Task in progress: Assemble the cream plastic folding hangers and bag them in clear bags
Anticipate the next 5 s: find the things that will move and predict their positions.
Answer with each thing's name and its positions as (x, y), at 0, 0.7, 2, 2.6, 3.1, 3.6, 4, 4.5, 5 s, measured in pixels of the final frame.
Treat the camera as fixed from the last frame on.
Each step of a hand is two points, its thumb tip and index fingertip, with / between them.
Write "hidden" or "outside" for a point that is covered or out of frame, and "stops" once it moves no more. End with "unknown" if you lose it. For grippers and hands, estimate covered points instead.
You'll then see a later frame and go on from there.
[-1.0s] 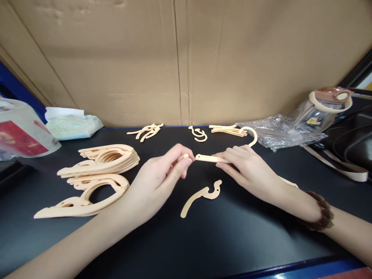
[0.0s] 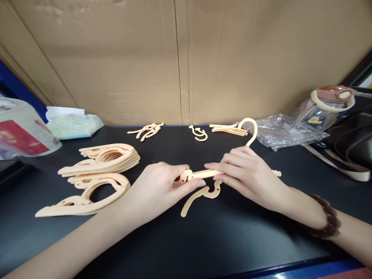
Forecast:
cream folding hanger: (239, 163) (244, 162) (245, 161) (252, 161) (248, 156) (247, 155) (244, 161) (243, 164) (240, 167)
cream hanger clip: (184, 176) (187, 176) (185, 188) (191, 199) (187, 171) (192, 158) (187, 176) (189, 181) (187, 185)
left hand: (203, 183)/(176, 190) (201, 180)/(179, 191) (211, 190)/(189, 212) (215, 199)/(184, 206) (199, 175)/(186, 180) (191, 165)/(191, 176) (205, 183)/(183, 187) (206, 185)/(184, 194) (201, 183)/(186, 188)
right hand: (217, 175)/(206, 168) (219, 174)/(213, 171) (222, 179)/(211, 173) (232, 184)/(216, 178) (227, 167)/(216, 158) (228, 166)/(218, 157) (225, 175)/(214, 166) (222, 181)/(216, 178) (222, 180)/(212, 176)

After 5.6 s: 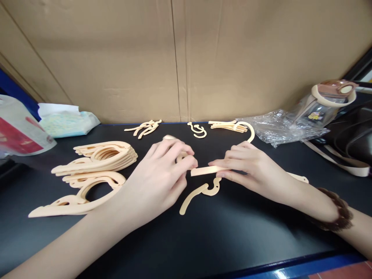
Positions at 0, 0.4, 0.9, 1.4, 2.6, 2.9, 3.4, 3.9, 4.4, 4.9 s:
cream folding hanger: (239, 161) (238, 161) (234, 164) (235, 160) (220, 166) (217, 168) (215, 166) (209, 166) (181, 151) (173, 158)
cream hanger clip: (178, 153) (195, 155) (202, 165) (201, 162) (191, 157) (189, 156) (179, 151) (175, 147) (145, 118) (148, 115)
left hand: (182, 170)/(192, 171) (195, 177)/(203, 162) (194, 188)/(214, 159) (190, 184)/(216, 153) (170, 172)/(200, 174) (177, 161)/(196, 149) (188, 169)/(196, 161) (190, 151)/(193, 158) (161, 126)/(164, 131) (153, 122)/(158, 123)
right hand: (220, 174)/(210, 169) (219, 175)/(224, 167) (214, 183)/(210, 164) (234, 152)/(218, 142) (228, 165)/(209, 158) (233, 168)/(209, 169) (228, 169)/(211, 170) (229, 169)/(205, 164) (228, 151)/(230, 120) (217, 195)/(210, 137)

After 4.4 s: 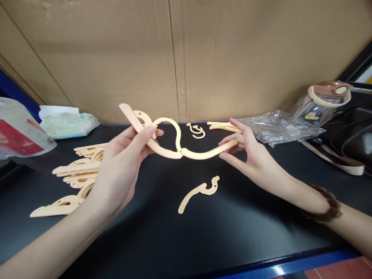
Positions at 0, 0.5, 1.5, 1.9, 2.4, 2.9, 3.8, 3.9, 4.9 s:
cream folding hanger: (179, 151) (171, 158) (170, 181) (171, 177) (173, 173) (171, 175) (166, 168) stops
cream hanger clip: (144, 119) (146, 117) (182, 160) (182, 157) (181, 152) (174, 151) (171, 145) (168, 139) (166, 143)
cream hanger clip: (199, 189) (199, 189) (222, 137) (211, 158) (214, 156) (225, 162) (216, 175) (216, 176) (220, 183)
left hand: (159, 127)/(162, 132) (151, 123)/(156, 124) (177, 161)/(182, 153) (198, 185)/(196, 180) (197, 188)/(200, 191) (206, 189)/(193, 190) (202, 180)/(197, 183) (202, 180)/(198, 183) (206, 193)/(205, 195)
right hand: (225, 151)/(227, 121) (215, 195)/(207, 138) (237, 138)/(226, 127) (229, 151)/(219, 149) (221, 155)/(217, 154) (224, 169)/(218, 167) (215, 185)/(215, 181) (215, 187)/(215, 181) (216, 201)/(211, 190)

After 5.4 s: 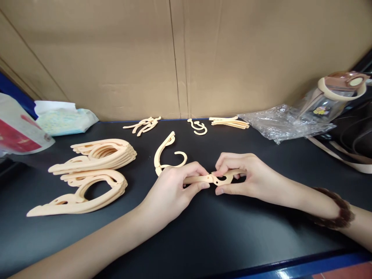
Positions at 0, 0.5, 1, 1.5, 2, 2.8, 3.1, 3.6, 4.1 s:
cream folding hanger: (169, 169) (171, 167) (191, 171) (194, 170) (199, 173) (207, 173) (207, 175) (202, 172) (201, 175)
cream hanger clip: (169, 140) (168, 139) (170, 144) (168, 144) (176, 153) (191, 168) (189, 179) hidden hidden
cream hanger clip: (227, 178) (228, 175) (239, 174) (232, 157) (223, 164) (202, 160) (199, 163) hidden hidden
left hand: (209, 183)/(210, 184) (206, 184)/(211, 182) (201, 181)/(203, 167) (185, 175)/(201, 163) (176, 177)/(203, 160) (189, 176)/(199, 159) (202, 190)/(203, 158) (207, 192)/(204, 157) (206, 191)/(205, 160)
right hand: (216, 194)/(218, 184) (221, 187)/(217, 180) (237, 164)/(232, 178) (226, 166)/(234, 162) (232, 167)/(210, 163) (219, 203)/(202, 155) (227, 188)/(203, 159) (221, 177)/(210, 147) (222, 178)/(209, 151)

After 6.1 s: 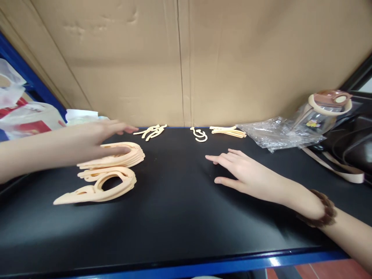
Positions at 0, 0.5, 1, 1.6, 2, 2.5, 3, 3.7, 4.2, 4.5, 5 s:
pair of cream hanger clips: (152, 132) (152, 132) (150, 128) (149, 125) (191, 155) (218, 185) (212, 200) stops
cream hanger hook: (201, 137) (201, 137) (201, 137) (201, 137) (201, 137) (201, 137) (201, 135) (201, 165) (202, 177) (195, 194) (195, 194)
curved cream hanger arm: (228, 132) (228, 132) (228, 132) (225, 133) (229, 141) (227, 136) (229, 145) (228, 138) (205, 156) (205, 160) (202, 158)
curved cream hanger arm: (230, 134) (230, 134) (230, 134) (227, 135) (230, 145) (228, 139) (231, 150) (225, 141) (206, 159) (205, 164) (202, 163)
right hand: (218, 178)/(207, 157) (231, 145)/(235, 133) (235, 138)/(239, 133) (238, 137)/(238, 135) (240, 147)/(243, 147) (237, 140)/(239, 139) (242, 145)/(237, 146) (235, 139)/(236, 140) (215, 164)/(214, 163) (214, 171)/(213, 162) (213, 166)/(210, 162)

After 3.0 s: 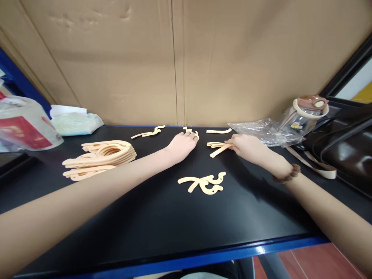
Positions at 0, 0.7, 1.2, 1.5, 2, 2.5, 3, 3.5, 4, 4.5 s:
cream hanger hook: (193, 135) (192, 163) (193, 176) (186, 192) stops
curved cream hanger arm: (219, 144) (219, 138) (195, 155) (195, 158) (192, 157) (191, 152) stops
curved cream hanger arm: (221, 150) (216, 141) (196, 157) (195, 162) (193, 161) (191, 156) stops
left hand: (189, 143)/(196, 143) (196, 174)/(199, 176) (182, 161)/(191, 156) (184, 164)/(188, 165) (183, 166)/(187, 163) (175, 159)/(176, 160) (176, 162)/(184, 155) (173, 169)/(191, 160) (179, 170)/(194, 161) (178, 166)/(189, 161)
right hand: (232, 145)/(227, 146) (226, 140)/(227, 140) (206, 163)/(205, 162) (205, 169)/(204, 161) (204, 165)/(201, 161) (211, 164)/(210, 158) (208, 163)/(220, 161) (205, 163)/(223, 163) (206, 160)/(205, 161) (206, 161)/(209, 162)

